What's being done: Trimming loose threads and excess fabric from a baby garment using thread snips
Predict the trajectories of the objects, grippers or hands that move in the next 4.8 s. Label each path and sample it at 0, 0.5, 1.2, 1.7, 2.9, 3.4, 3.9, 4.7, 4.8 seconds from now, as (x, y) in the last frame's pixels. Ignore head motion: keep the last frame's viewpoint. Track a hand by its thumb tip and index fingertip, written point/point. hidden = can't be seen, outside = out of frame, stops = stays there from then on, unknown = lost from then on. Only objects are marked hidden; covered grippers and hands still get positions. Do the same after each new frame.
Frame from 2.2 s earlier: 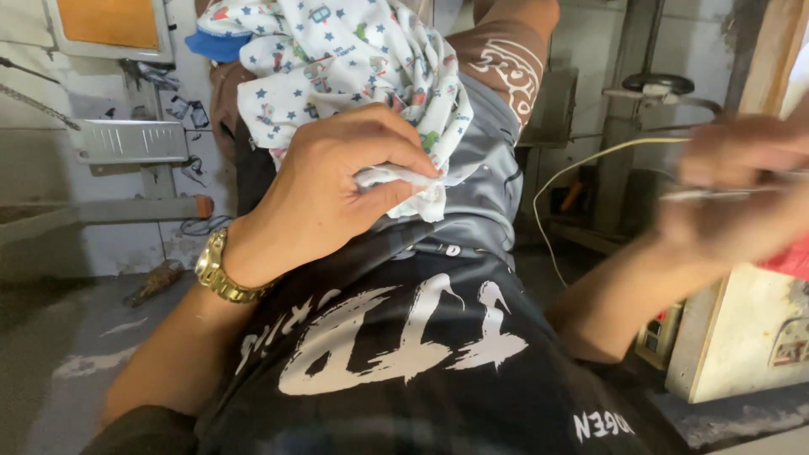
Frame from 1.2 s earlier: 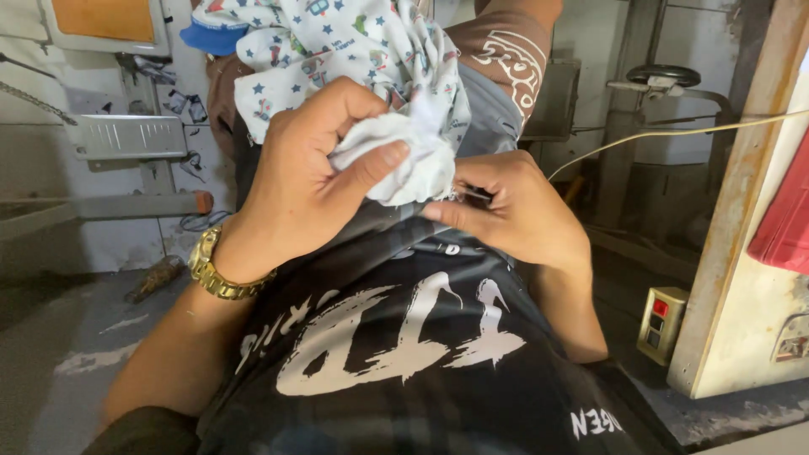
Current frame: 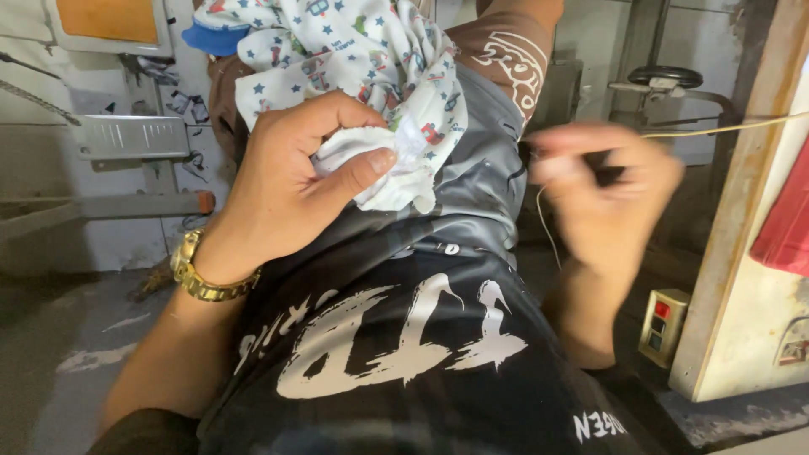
white printed baby garment: (360, 70) (346, 73) (349, 71) (364, 70) (365, 81) (380, 109) (371, 109) (400, 101) (409, 100)
black thread snips: (604, 171) (518, 181) (485, 186) (496, 191) (533, 163) (541, 155) (543, 160) (531, 182) (528, 181)
left hand: (389, 154)/(383, 140) (437, 192)/(418, 151) (438, 172)/(438, 143) (419, 148)/(401, 141) (433, 181)/(432, 174) (35, 88)/(106, 29) (66, 128)/(55, 131) (407, 134)/(388, 146) (399, 132)/(380, 152)
right hand: (559, 151)/(566, 142) (447, 183)/(451, 182) (425, 218)/(423, 167) (436, 200)/(479, 217) (496, 170)/(499, 205) (503, 161)/(479, 152) (509, 187)/(483, 142) (463, 198)/(470, 159) (461, 200)/(467, 158)

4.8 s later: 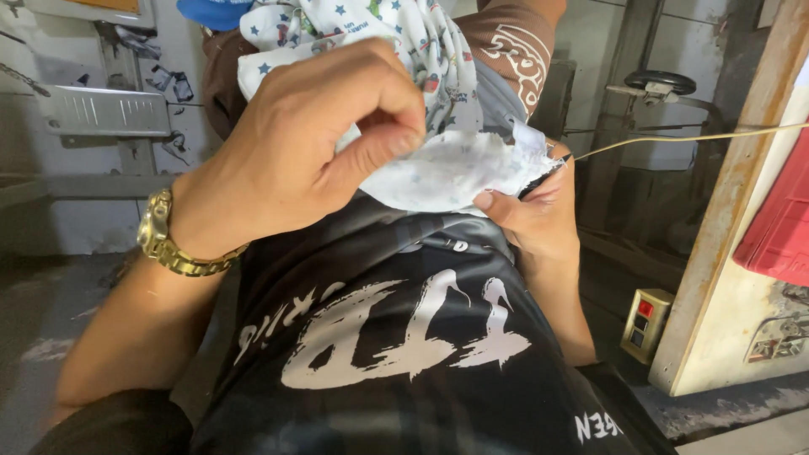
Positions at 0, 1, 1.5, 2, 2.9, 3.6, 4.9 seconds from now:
white printed baby garment: (423, 88) (370, 64) (407, 61) (389, 65) (397, 69) (401, 91) (395, 94)
black thread snips: (541, 178) (545, 200) (578, 297) (543, 262) (515, 207) (732, 158) (520, 222)
left hand: (425, 121)/(403, 141) (438, 220)/(478, 108) (415, 136)/(398, 206) (439, 162)/(415, 212) (370, 142)/(395, 181) (341, 127)/(354, 168) (355, 120)/(350, 163)
right hand: (472, 195)/(478, 152) (491, 210)/(503, 194) (503, 323)/(487, 295) (447, 231)/(447, 208) (468, 186)/(465, 188) (676, 137)/(637, 121) (434, 253)/(452, 201)

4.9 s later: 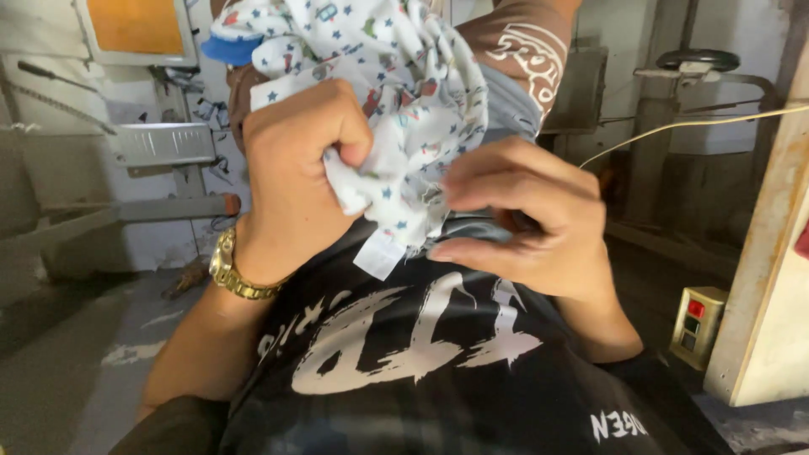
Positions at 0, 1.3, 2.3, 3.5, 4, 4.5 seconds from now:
white printed baby garment: (386, 107) (368, 98) (368, 89) stops
black thread snips: (516, 224) (545, 251) (515, 243) hidden (545, 235) (648, 198)
left hand: (351, 135)/(346, 176) (448, 185)/(437, 192) (423, 178)/(414, 213) (392, 144)/(378, 175) (428, 169)/(441, 177) (332, 115)/(332, 119)
right hand: (433, 258)/(446, 206) (476, 245)/(473, 233) (424, 231)/(429, 204) unknown

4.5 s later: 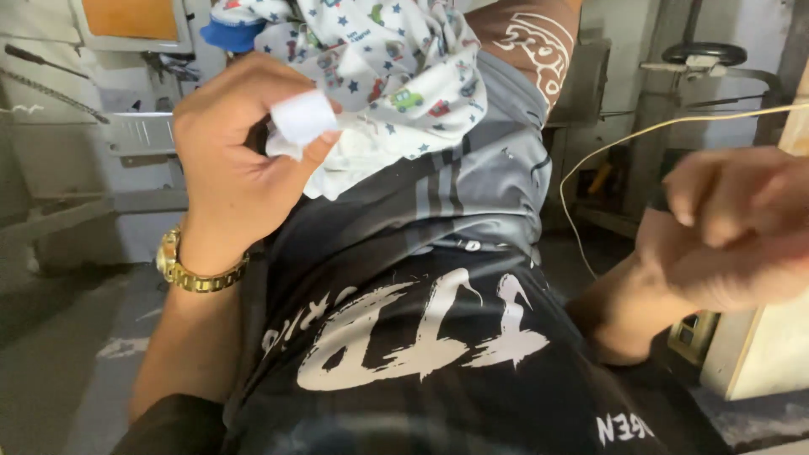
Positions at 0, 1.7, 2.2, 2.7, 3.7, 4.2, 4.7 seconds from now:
white printed baby garment: (379, 82) outside (448, 9) (427, 81) (426, 57) (414, 104) (403, 69)
black thread snips: (660, 200) outside outside (619, 155) (621, 138) (625, 149) (640, 138)
right hand: (780, 228)/(736, 261) outside outside (561, 160)/(574, 127) (560, 117)/(562, 119) (565, 126)/(567, 131) (582, 116)/(579, 119)

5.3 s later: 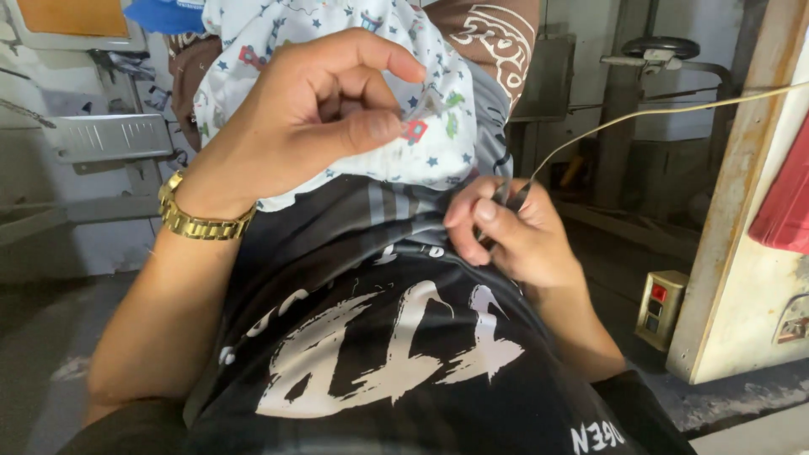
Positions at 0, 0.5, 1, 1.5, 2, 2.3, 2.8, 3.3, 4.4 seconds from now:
white printed baby garment: (367, 95) (357, 83) (330, 69) (332, 84) (331, 85) (327, 86) (334, 91) (322, 93) (311, 94)
black thread snips: (503, 209) (524, 189) (509, 189) (667, 133) (496, 198) (554, 176) (519, 184) (537, 216) (531, 206)
left hand: (406, 119)/(421, 84) (410, 128)/(422, 105) (429, 182)/(444, 118) (419, 183)/(433, 162) (428, 183)/(435, 171) (416, 175)/(432, 162) (412, 202)/(407, 197) (428, 188)/(391, 30) (426, 180)/(417, 77)
right hand: (481, 210)/(455, 226) (460, 186)/(466, 186) (449, 172)/(451, 167) (606, 120)/(608, 123) (434, 189)/(438, 181) (499, 179)/(502, 181) (456, 179)/(464, 157) (470, 191)/(479, 181) (485, 189)/(484, 182)

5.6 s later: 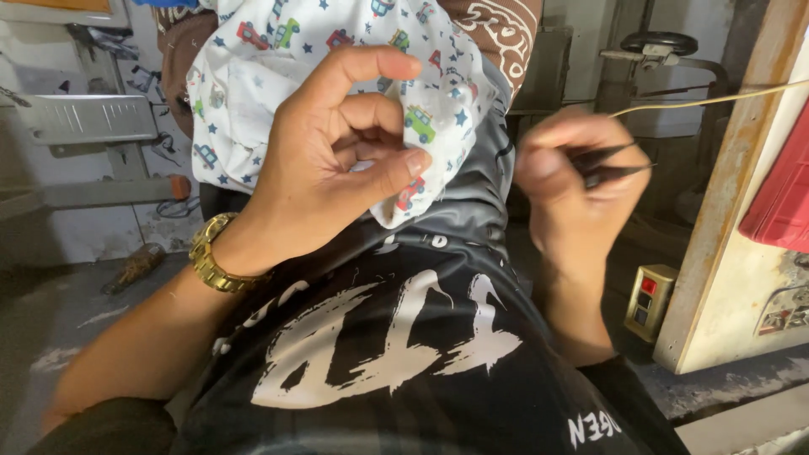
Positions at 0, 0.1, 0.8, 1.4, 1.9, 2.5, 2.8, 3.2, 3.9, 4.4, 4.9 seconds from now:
white printed baby garment: (316, 70) (318, 69) (326, 75) (321, 70) (324, 75) (320, 72) (326, 71) (328, 73) (327, 78) stops
black thread snips: (604, 164) (535, 186) (491, 202) (499, 201) (541, 192) (480, 178) (482, 176) (490, 182) (479, 186) stops
left hand: (429, 163)/(416, 77) (437, 174)/(426, 85) (422, 142)/(427, 112) (432, 144)/(415, 90) (439, 174)/(444, 114) (419, 146)/(414, 87) (430, 165)/(425, 105) (434, 171)/(430, 116) (448, 186)/(445, 98) (450, 187)/(450, 115) (449, 187)/(449, 117)
right hand: (531, 149)/(536, 155) (479, 169)/(489, 161) (434, 210)/(451, 205) (437, 186)/(459, 171) (507, 157)/(509, 168) (459, 190)/(466, 160) (461, 188)/(469, 165) (481, 184)/(475, 181) (464, 199)/(468, 176) stops

